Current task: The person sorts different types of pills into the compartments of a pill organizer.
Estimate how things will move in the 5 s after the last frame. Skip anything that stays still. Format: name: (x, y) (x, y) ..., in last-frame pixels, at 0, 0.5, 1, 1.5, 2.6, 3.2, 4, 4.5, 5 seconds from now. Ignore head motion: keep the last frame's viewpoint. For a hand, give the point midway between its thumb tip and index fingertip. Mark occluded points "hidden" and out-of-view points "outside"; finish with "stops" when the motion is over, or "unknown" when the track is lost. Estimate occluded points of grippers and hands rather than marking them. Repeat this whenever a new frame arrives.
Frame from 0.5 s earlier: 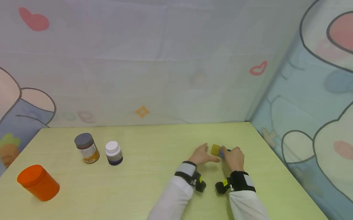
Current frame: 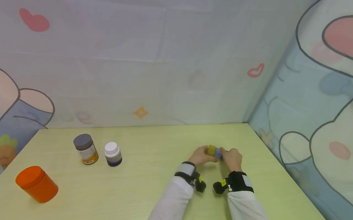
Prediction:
yellow, lavender and teal pill organizer: (218, 153) (201, 154) (183, 164) (172, 176) (172, 181) stops
left hand: (216, 151) (196, 150) (178, 162) (168, 174) (175, 177) stops
right hand: (225, 149) (209, 150) (193, 160) (182, 172) (182, 180) (181, 163) (182, 160) (185, 176) (185, 176)

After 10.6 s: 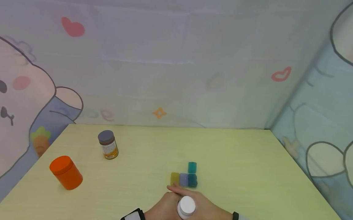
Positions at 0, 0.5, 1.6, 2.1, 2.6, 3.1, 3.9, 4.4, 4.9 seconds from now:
white bottle cap: (188, 205) (187, 204) (190, 195) (204, 172) (222, 170) (229, 180) (232, 183) stops
right hand: (178, 193) (191, 194) (187, 189) (205, 167) (221, 165) (228, 175) (224, 166) (202, 163) (195, 175)

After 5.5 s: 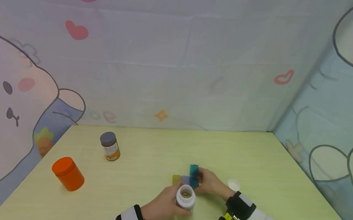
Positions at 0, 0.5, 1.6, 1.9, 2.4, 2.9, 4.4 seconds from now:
white pill bottle with dark label: (185, 199) (179, 164) (186, 177) (186, 177) (187, 178) (188, 177) (184, 165)
left hand: (194, 194) (186, 162) (189, 172) (189, 172) (189, 171) (190, 170) (191, 162)

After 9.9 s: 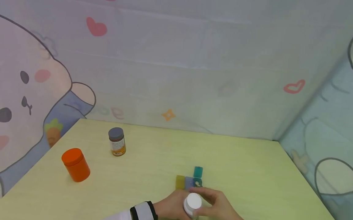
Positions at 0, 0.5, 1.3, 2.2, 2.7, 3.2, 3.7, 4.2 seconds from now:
white pill bottle with dark label: (191, 208) (192, 209) (192, 209) (193, 209) (193, 209) (193, 208) (193, 209) (194, 195)
white bottle cap: (194, 201) (196, 203) (195, 204) (195, 204) (195, 204) (195, 204) (194, 204) (196, 187)
right hand: (194, 191) (188, 191) (196, 193) (195, 194) (203, 168) (202, 172) (202, 179) (203, 179)

